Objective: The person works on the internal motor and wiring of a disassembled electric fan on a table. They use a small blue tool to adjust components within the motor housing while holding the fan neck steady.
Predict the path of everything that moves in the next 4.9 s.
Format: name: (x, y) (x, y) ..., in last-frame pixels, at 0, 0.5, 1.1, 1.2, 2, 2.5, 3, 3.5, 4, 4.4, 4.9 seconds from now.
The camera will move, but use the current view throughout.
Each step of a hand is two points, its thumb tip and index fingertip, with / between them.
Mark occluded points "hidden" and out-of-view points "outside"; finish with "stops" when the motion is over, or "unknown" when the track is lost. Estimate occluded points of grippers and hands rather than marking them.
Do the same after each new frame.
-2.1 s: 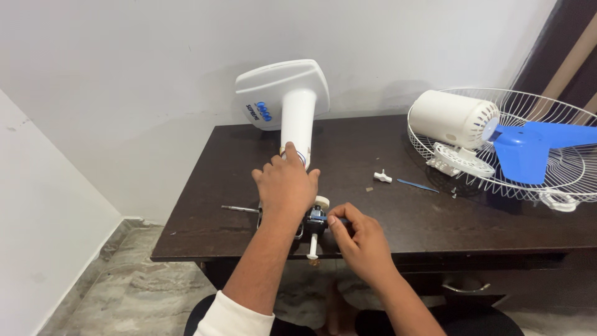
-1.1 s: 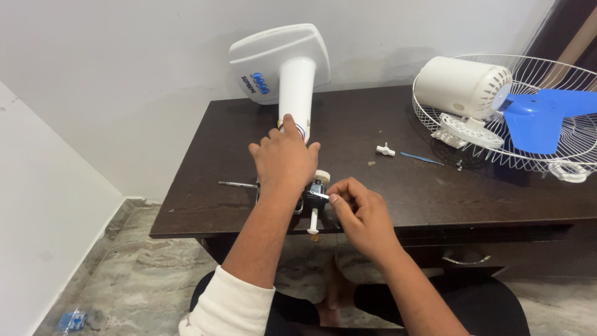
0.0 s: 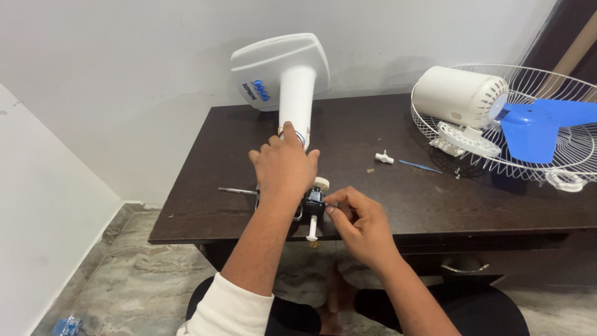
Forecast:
thin blue tool: (325, 203) (322, 202) (323, 201) (324, 201) (337, 186) (335, 174) stops
small silver screw: hidden hidden hidden hidden hidden (310, 199) (312, 200) (311, 198) (315, 199) (321, 199) (333, 195)
right hand: (331, 209)/(329, 204) (334, 206)/(330, 203) (335, 205)/(330, 202) (335, 206)/(332, 203) (348, 182)/(344, 173) (312, 206)/(316, 191) (313, 204)/(317, 197) (316, 204)/(319, 193) (316, 203)/(318, 196) (322, 202)/(326, 200) (334, 199)/(337, 199)

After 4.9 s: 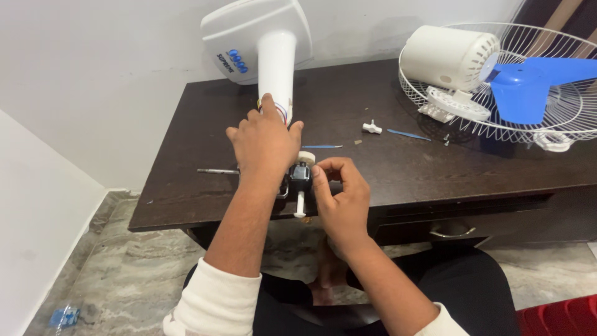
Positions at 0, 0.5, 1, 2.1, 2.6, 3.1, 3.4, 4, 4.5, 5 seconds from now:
small silver screw: (313, 166) (377, 145) hidden (436, 155) (435, 154) (440, 141) stops
right hand: (316, 170)/(319, 170) (382, 150)/(384, 145) (423, 164)/(431, 162) (370, 189)/(409, 163) (390, 180)/(420, 160) (407, 161)/(429, 146) (411, 171)/(429, 151) (409, 167)/(429, 146) stops

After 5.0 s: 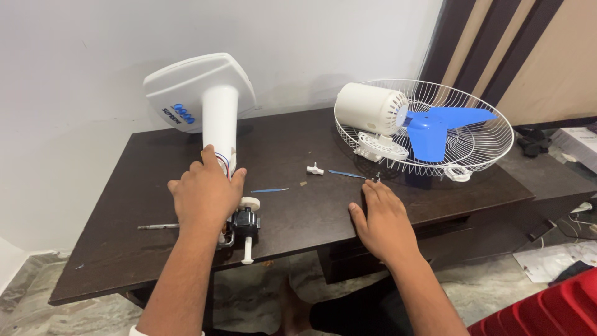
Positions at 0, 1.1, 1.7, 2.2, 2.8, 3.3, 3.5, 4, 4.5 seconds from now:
thin blue tool: (270, 190) (270, 190) (270, 190) (270, 190) (270, 190) (270, 190) (270, 190) (267, 196) (262, 227)
left hand: (242, 174)/(207, 154) (240, 174)/(203, 151) (243, 176)/(206, 154) (241, 175)/(204, 154) (235, 177)/(200, 153) (233, 178)/(203, 153) (233, 179)/(203, 154) (236, 179)/(205, 150) (225, 182)/(194, 150)
right hand: (353, 206)/(367, 185) (353, 204)/(371, 180) (356, 207)/(371, 187) (339, 224)/(357, 198) (259, 203)/(260, 197) (251, 213)/(249, 209) (252, 213)/(250, 210) (277, 215)/(280, 191) (273, 241)/(276, 223)

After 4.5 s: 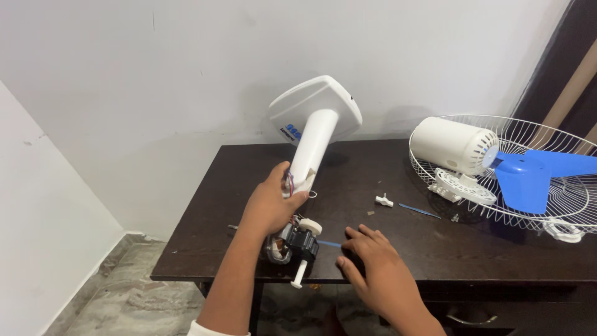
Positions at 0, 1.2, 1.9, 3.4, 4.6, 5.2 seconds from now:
white fan stand with exposed motor: (306, 163) (304, 157) (314, 163) (337, 172) (336, 171) (332, 170)
thin blue tool: (331, 244) (340, 261) (314, 246) (326, 247) (322, 245) (312, 236)
left hand: (306, 195)/(285, 162) (293, 191)/(286, 165) (310, 196)/(298, 165) (327, 205)/(314, 173) stops
right hand: (341, 260)/(346, 243) (350, 272)/(355, 267) (325, 254)/(321, 252) (337, 253)/(329, 258) (337, 250)/(331, 255) (328, 236)/(328, 240)

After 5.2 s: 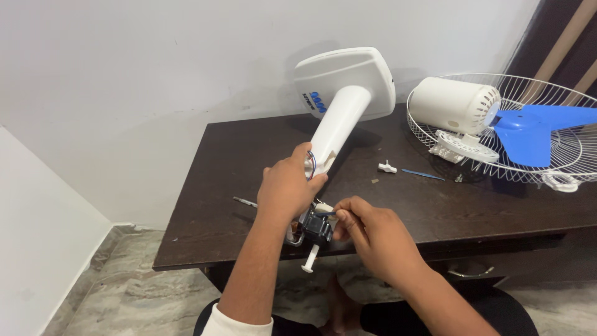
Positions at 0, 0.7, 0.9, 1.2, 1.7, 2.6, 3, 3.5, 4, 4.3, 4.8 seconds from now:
thin blue tool: (326, 214) (328, 216) (327, 216) (328, 215) (326, 214) (326, 221) (325, 225) (322, 228) (321, 229) (322, 227) (323, 224)
right hand: (336, 211)/(335, 214) (337, 222)/(351, 231) (339, 225)/(344, 222) (351, 229)/(343, 216) (353, 232)/(342, 216) (337, 221)/(342, 240) (333, 224)/(337, 236) (331, 231)/(332, 246) (326, 233)/(330, 250) (328, 232)/(329, 256) (325, 229)/(333, 254)

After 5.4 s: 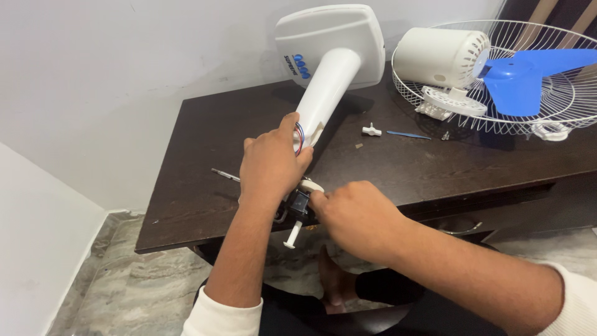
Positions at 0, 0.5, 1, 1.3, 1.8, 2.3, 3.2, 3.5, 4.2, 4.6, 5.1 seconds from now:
thin blue tool: (305, 194) (305, 193) (305, 191) (303, 190) (310, 193) (306, 191) (309, 193) (309, 188) (313, 180) (312, 187) (310, 187)
right hand: (331, 216)/(332, 207) (332, 214)/(332, 205) (331, 212)/(330, 203) (314, 192)/(326, 208) (318, 195)/(318, 200) (314, 188)/(325, 204) (318, 203)/(322, 200) (317, 201)/(321, 192) (327, 178)/(328, 186) (322, 184)/(318, 196) (315, 188)/(320, 196)

